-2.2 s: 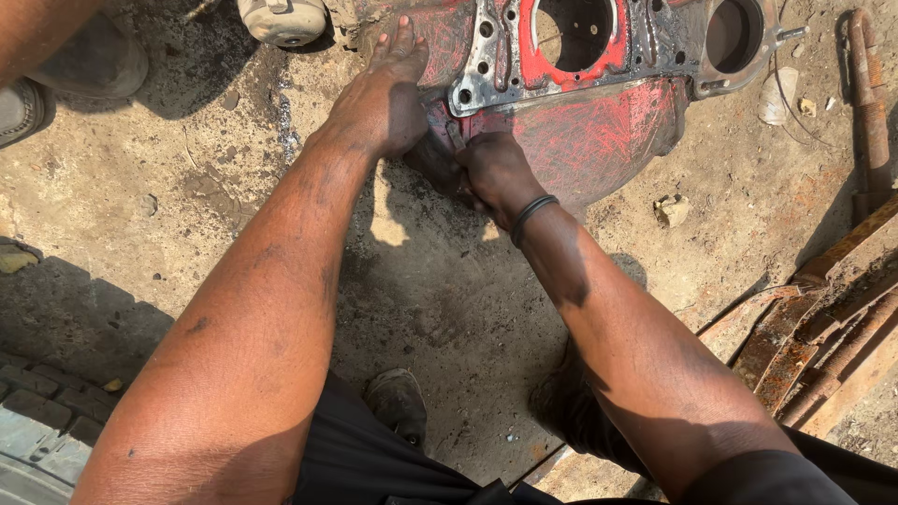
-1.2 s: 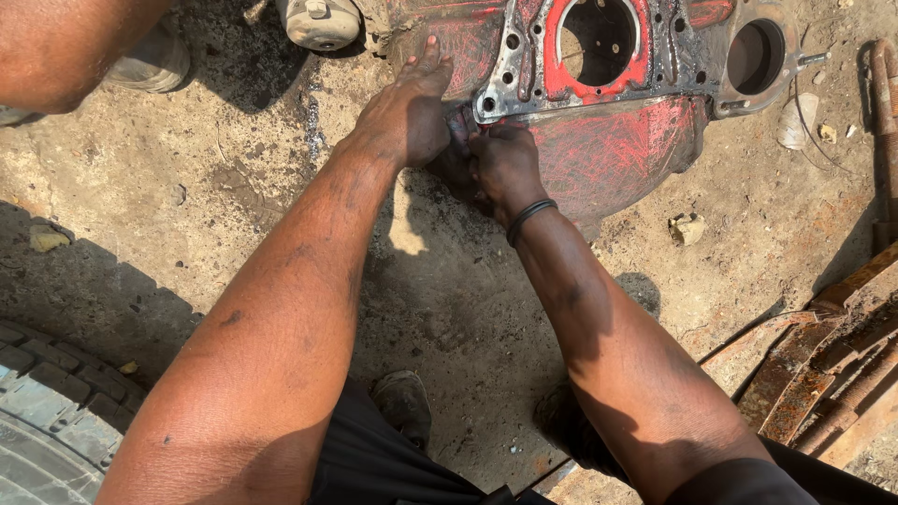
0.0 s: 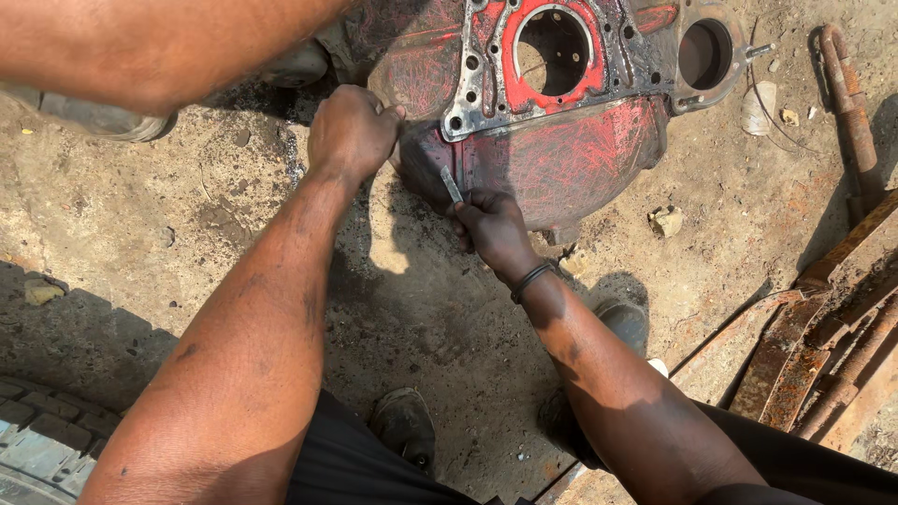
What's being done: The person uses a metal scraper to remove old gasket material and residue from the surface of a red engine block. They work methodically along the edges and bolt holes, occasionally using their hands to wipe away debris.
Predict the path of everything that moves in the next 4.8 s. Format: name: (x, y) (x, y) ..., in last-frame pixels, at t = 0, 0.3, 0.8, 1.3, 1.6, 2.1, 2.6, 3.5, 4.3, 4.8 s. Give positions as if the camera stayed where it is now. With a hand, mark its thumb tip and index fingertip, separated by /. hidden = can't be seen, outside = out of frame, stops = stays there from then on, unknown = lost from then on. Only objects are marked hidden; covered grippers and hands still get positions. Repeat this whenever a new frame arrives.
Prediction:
flat metal scraper blade: (452, 188) (459, 179) (458, 167) (455, 169) (453, 169) (451, 168) (451, 168) (453, 166) stops
left hand: (397, 119)/(384, 148) (383, 160)/(374, 148) (444, 161)/(444, 170) (439, 147)/(437, 156) (432, 143)/(435, 150) (435, 140)/(433, 140) (434, 150)/(433, 146) (428, 144)/(432, 152) (429, 137)/(432, 136) (431, 132)/(432, 132)
right hand: (457, 206)/(451, 216) (464, 200)/(463, 204) (446, 202)/(457, 193) (432, 200)/(431, 186) (437, 195)/(426, 193) (433, 195)/(424, 196) (436, 191)/(423, 192) (429, 199)/(419, 195) (428, 191)/(422, 185) (434, 182)/(424, 177)

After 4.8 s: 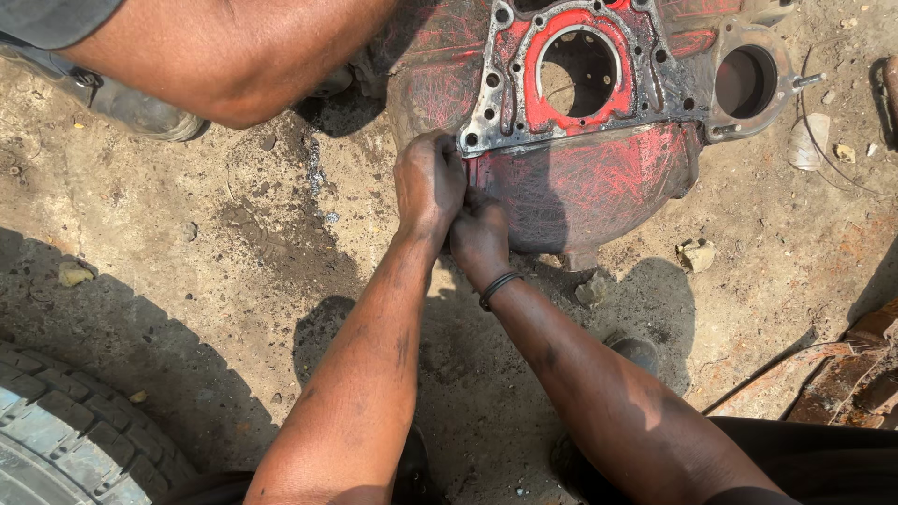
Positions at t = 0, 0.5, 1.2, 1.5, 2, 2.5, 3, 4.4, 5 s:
flat metal scraper blade: (469, 182) (465, 164) (506, 92) (468, 81) (436, 116) (437, 98) (448, 88) (515, 48) (522, 11)
left hand: (449, 154)/(451, 154) (446, 139)/(444, 142) (451, 170)/(429, 147) (503, 205)/(441, 143) (507, 208)/(430, 140) stops
right hand: (448, 202)/(438, 196) (478, 177)/(475, 189) (485, 124)/(506, 129) (468, 128)/(489, 122) (469, 142)/(484, 125) (470, 141)/(476, 127) (472, 133)/(485, 120) (488, 111)/(503, 119) (504, 71)/(518, 80)

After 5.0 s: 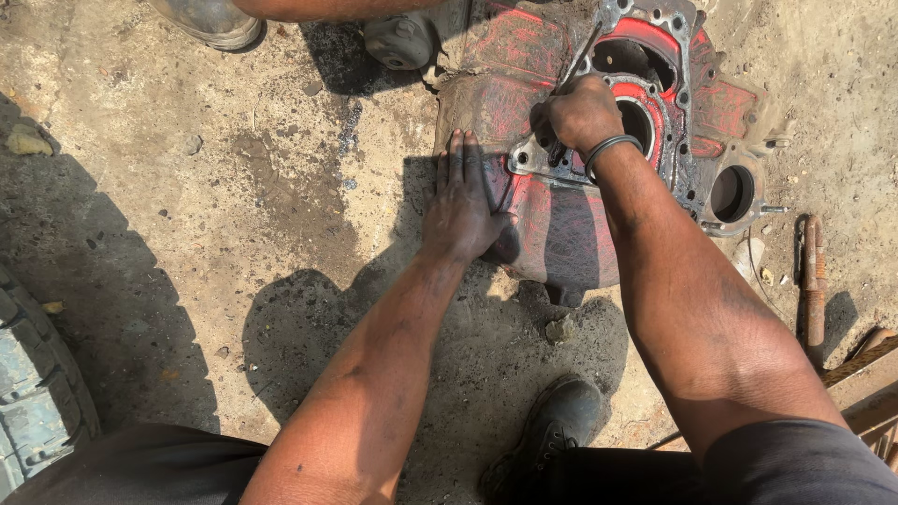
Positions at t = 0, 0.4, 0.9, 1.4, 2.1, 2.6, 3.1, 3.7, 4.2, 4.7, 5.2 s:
flat metal scraper blade: (577, 60) (574, 69) (565, 79) (564, 71) (552, 75) (547, 76) (552, 91) (559, 88) (561, 108) (560, 102) (541, 122)
right hand: (543, 103)/(550, 115) (542, 107)/(540, 114) (536, 129)/(532, 125) (542, 117)/(547, 118) (528, 126)/(531, 123) (522, 118)/(528, 123) (511, 125)/(513, 135) (517, 117)/(515, 121) (542, 111)/(539, 109) (558, 100)/(562, 98) (560, 92)/(558, 103)

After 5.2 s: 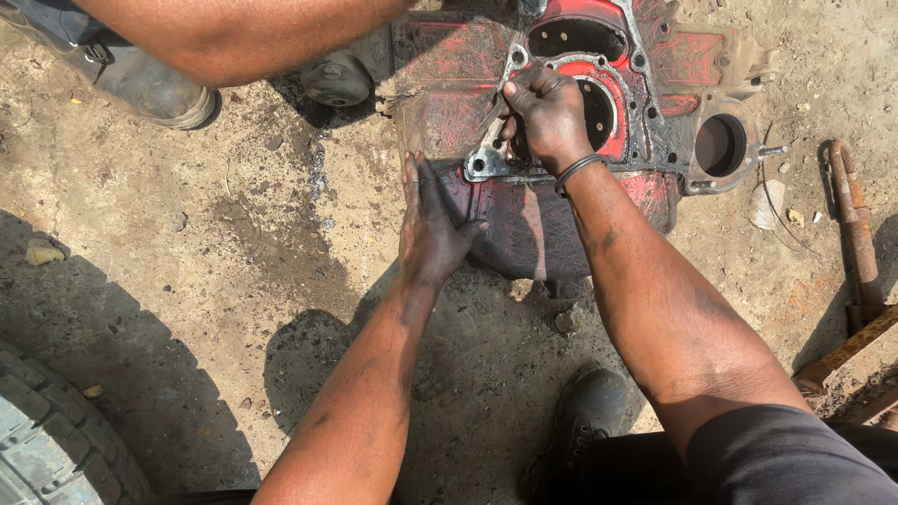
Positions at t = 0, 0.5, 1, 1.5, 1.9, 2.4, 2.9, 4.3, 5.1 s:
flat metal scraper blade: (498, 119) (465, 134) (475, 126) (483, 119) (470, 126) (463, 140) (436, 180) (421, 192) (417, 193)
left hand: (488, 224)/(411, 153) (489, 224)/(407, 159) (493, 218)/(426, 169) (490, 220)/(410, 166) (484, 222)/(429, 175) (467, 204)/(423, 171) (428, 190)/(426, 189) (414, 191)/(424, 201) (409, 192)/(415, 199)
right hand: (509, 85)/(510, 96) (488, 112)/(492, 124) (496, 101)/(497, 114) (499, 105)/(503, 109) (491, 111)/(489, 123) (483, 141)/(488, 143) (445, 254)/(441, 215) (473, 207)/(490, 162) (471, 209)/(488, 164)

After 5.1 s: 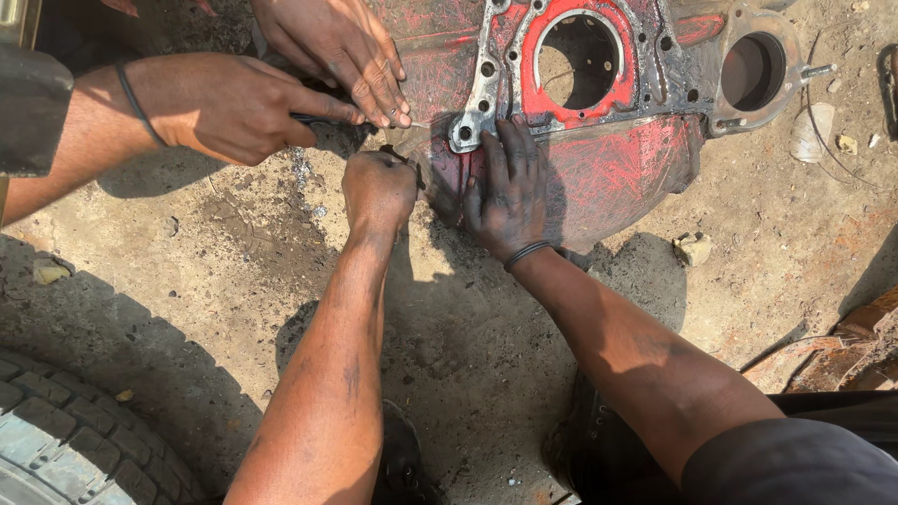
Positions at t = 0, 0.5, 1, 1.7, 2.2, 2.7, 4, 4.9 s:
left hand: (406, 169)/(413, 175) (420, 163)/(420, 173) (427, 162)/(428, 168) (441, 147)/(439, 141) (430, 155)/(430, 154) (432, 136)/(432, 139) (436, 145)/(438, 135) (444, 135)/(442, 122)

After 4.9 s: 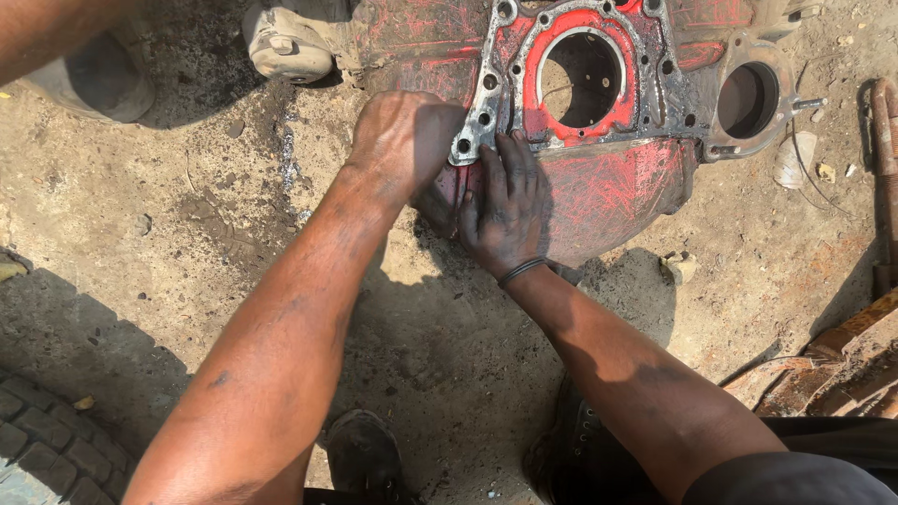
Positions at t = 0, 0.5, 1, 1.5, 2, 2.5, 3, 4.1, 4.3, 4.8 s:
left hand: (441, 142)/(440, 128) (448, 116)/(450, 112) (450, 108)/(446, 125) (436, 114)/(432, 127) (432, 129)/(435, 135) (420, 136)/(432, 143) (440, 127)/(446, 132) (438, 136)/(444, 127) (423, 176)/(427, 159) (433, 154)/(438, 148)

